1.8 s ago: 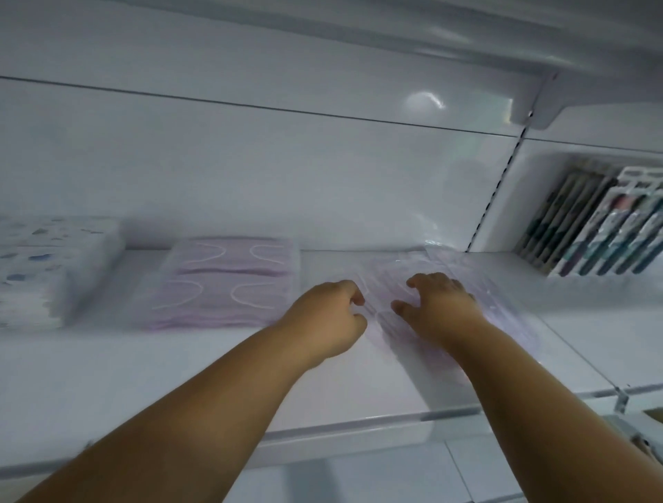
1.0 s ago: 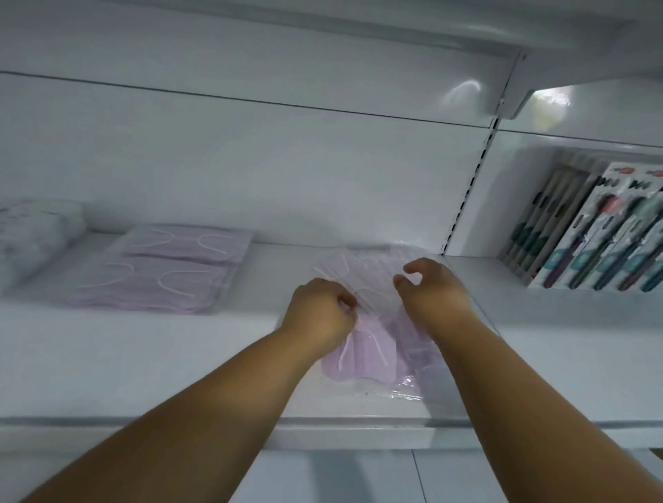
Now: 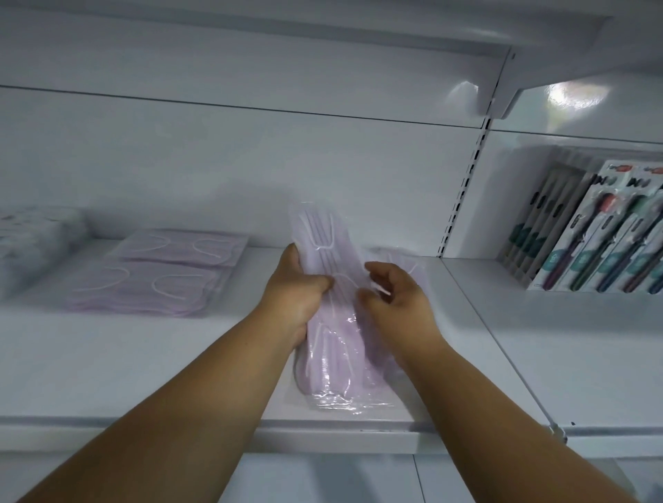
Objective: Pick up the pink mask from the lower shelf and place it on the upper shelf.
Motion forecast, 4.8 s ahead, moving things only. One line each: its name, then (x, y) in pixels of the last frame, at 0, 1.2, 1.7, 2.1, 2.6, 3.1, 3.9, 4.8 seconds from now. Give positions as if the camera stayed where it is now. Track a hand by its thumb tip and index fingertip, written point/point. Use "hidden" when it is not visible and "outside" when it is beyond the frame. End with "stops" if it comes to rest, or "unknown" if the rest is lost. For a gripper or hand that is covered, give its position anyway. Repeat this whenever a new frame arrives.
bunch of wrapped pink masks: (338, 306) (315, 269) (279, 245) (293, 231) (296, 246) (272, 246) (268, 300) (238, 323)
left hand: (334, 285)/(325, 251) (283, 265)/(284, 250) (256, 242)/(244, 234) (233, 239)/(232, 225) (253, 262)/(251, 250) (252, 271)/(243, 248) (228, 310)/(225, 260) (197, 323)/(177, 276)
right hand: (361, 286)/(367, 261) (352, 256)/(358, 272) (321, 272)/(326, 266) (334, 238)/(342, 244) (317, 241)/(324, 250) (312, 254)/(320, 266) (364, 296)/(345, 294) (295, 317)/(313, 277)

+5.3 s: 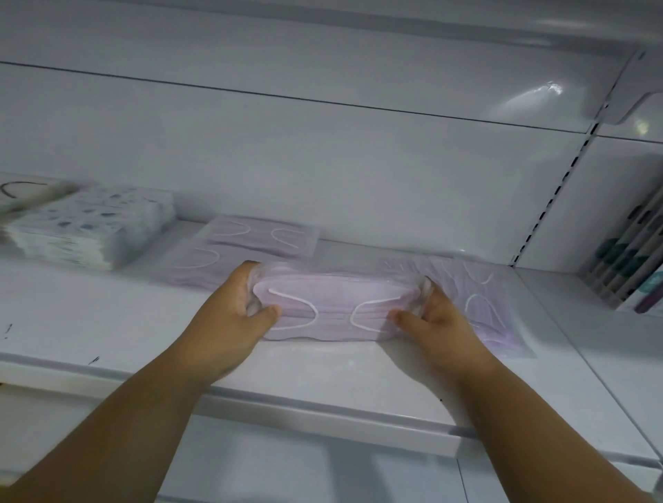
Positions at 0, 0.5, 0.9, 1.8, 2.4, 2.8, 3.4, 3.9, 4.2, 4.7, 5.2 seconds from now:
bunch of wrapped pink masks: (335, 305) (258, 261) (251, 223) stops
bunch of wrapped pink masks: (468, 301) (468, 301) (468, 301) (468, 301) (468, 301) (468, 301) (420, 291) (403, 277) (358, 265) (240, 221) (228, 291)
left hand: (278, 302)/(277, 264) (206, 257)/(197, 235) (212, 212)/(215, 201) (232, 238)/(239, 222) (239, 236)/(244, 224) (364, 279)/(367, 274) (422, 272)/(415, 279) (416, 274)/(401, 246) (356, 251)/(348, 221) (210, 223)/(209, 197) (158, 286)/(162, 265)
right hand: (393, 313)/(394, 301) (313, 271)/(329, 277) (295, 223)/(310, 218) (265, 243)/(275, 228) (290, 237)/(297, 229) (392, 270)/(395, 268) (450, 303)/(436, 310) (439, 275)/(443, 257) (376, 263)/(373, 244) (272, 261)/(282, 251) (258, 291)/(278, 271)

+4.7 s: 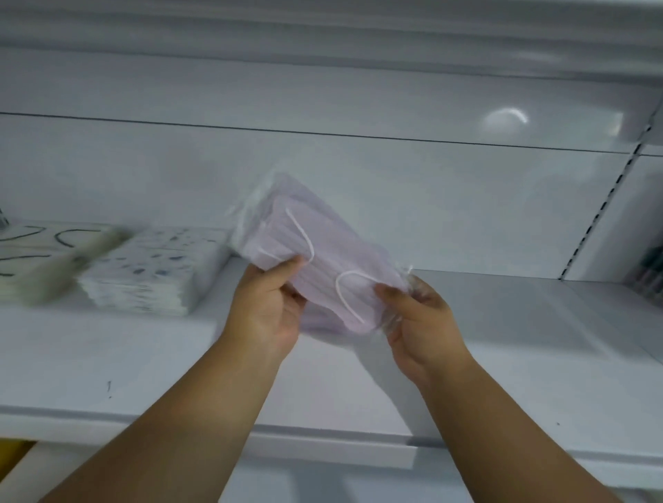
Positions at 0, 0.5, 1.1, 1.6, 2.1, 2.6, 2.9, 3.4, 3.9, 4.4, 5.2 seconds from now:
bunch of wrapped pink masks: (319, 257) (311, 329) (306, 298) (306, 295) (294, 290) stops
left hand: (313, 264)/(299, 237) (251, 329)/(255, 308) (261, 283)/(251, 262) (298, 312)/(302, 300) (287, 274)/(294, 250) (290, 261)/(300, 251) (290, 257)/(298, 251) (288, 251)/(294, 248) (268, 244)/(282, 242) (278, 307)/(273, 294) (293, 256)/(302, 236)
right hand: (371, 296)/(372, 284) (360, 328)/(368, 305) (372, 298)/(377, 282) (320, 317)/(326, 307) (332, 272)/(330, 249) (336, 258)/(340, 259) (340, 255)/(343, 262) (324, 258)/(334, 248) (368, 258)/(353, 254) (325, 310)/(339, 307) (323, 262)/(331, 238)

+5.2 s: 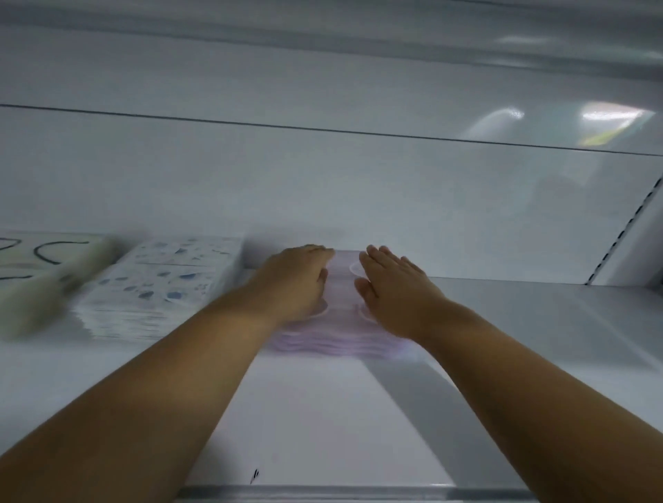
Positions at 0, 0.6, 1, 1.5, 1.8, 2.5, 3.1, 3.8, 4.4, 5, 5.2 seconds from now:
left hand: (323, 271)/(331, 246) (335, 283)/(329, 259) (333, 283)/(330, 263) (313, 274)/(313, 256) (319, 326)/(324, 285) (315, 346)/(302, 285) (302, 292)/(286, 292) (291, 294)/(280, 300) (312, 306)/(318, 299) (319, 287)/(320, 286) (321, 290)/(324, 263)
right hand: (359, 278)/(363, 248) (346, 281)/(353, 265) (345, 282)/(352, 264) (370, 275)/(380, 247) (350, 341)/(366, 287) (362, 349)/(379, 284) (401, 290)/(417, 288) (398, 316)/(414, 324) (369, 309)/(363, 287) (352, 283)/(353, 276) (352, 260)/(352, 248)

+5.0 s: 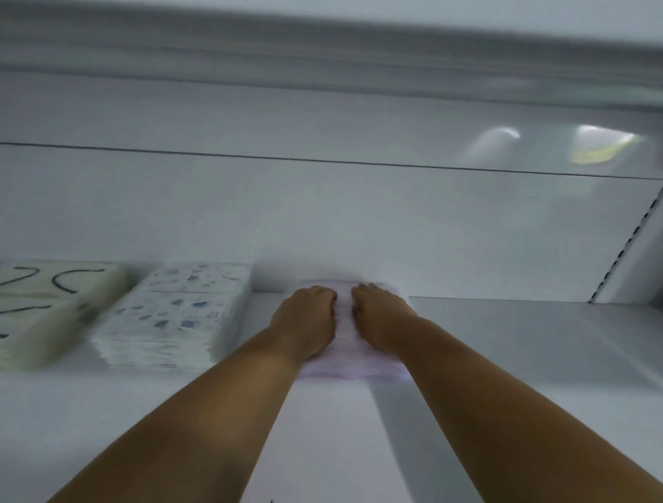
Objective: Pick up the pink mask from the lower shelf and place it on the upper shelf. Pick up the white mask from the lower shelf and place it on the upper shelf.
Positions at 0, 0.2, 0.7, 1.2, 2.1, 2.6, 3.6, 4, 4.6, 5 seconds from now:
left hand: (326, 311)/(327, 310) (328, 314)/(330, 287) (209, 384)/(229, 350) unknown
right hand: (359, 306)/(358, 299) (358, 285)/(357, 272) (264, 308)/(267, 273) unknown

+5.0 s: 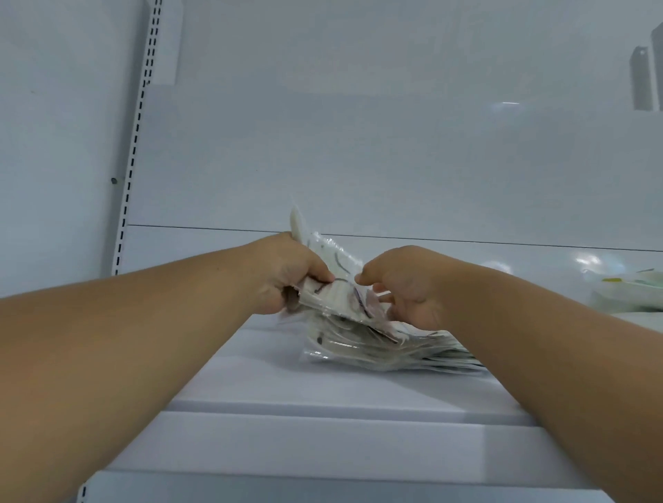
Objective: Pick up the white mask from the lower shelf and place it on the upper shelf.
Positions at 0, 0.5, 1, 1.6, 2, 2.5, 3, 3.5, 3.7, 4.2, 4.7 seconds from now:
bunch of white masks with black ear loops: (347, 299) (298, 235) (193, 276) (191, 254) (182, 271) (202, 239) (204, 307) (203, 305) (206, 295) (186, 288) (190, 289)
left hand: (329, 286)/(330, 263) (292, 234)/(284, 208) (206, 225)/(203, 214) (199, 254)/(198, 228) (193, 275)/(193, 253) (164, 239)/(165, 232) (145, 298)/(158, 274) (137, 314)/(152, 292) (132, 318)/(148, 297) (112, 286)/(118, 285) (131, 282)/(137, 287)
right hand: (358, 284)/(359, 280) (329, 214)/(328, 224) (203, 196)/(243, 217) (222, 207)/(249, 208) (231, 249)/(248, 230) (251, 234)/(262, 229) (265, 307)/(271, 289) (269, 318)/(271, 293) (267, 317)/(270, 290) (264, 290)/(257, 289) (256, 281)/(245, 283)

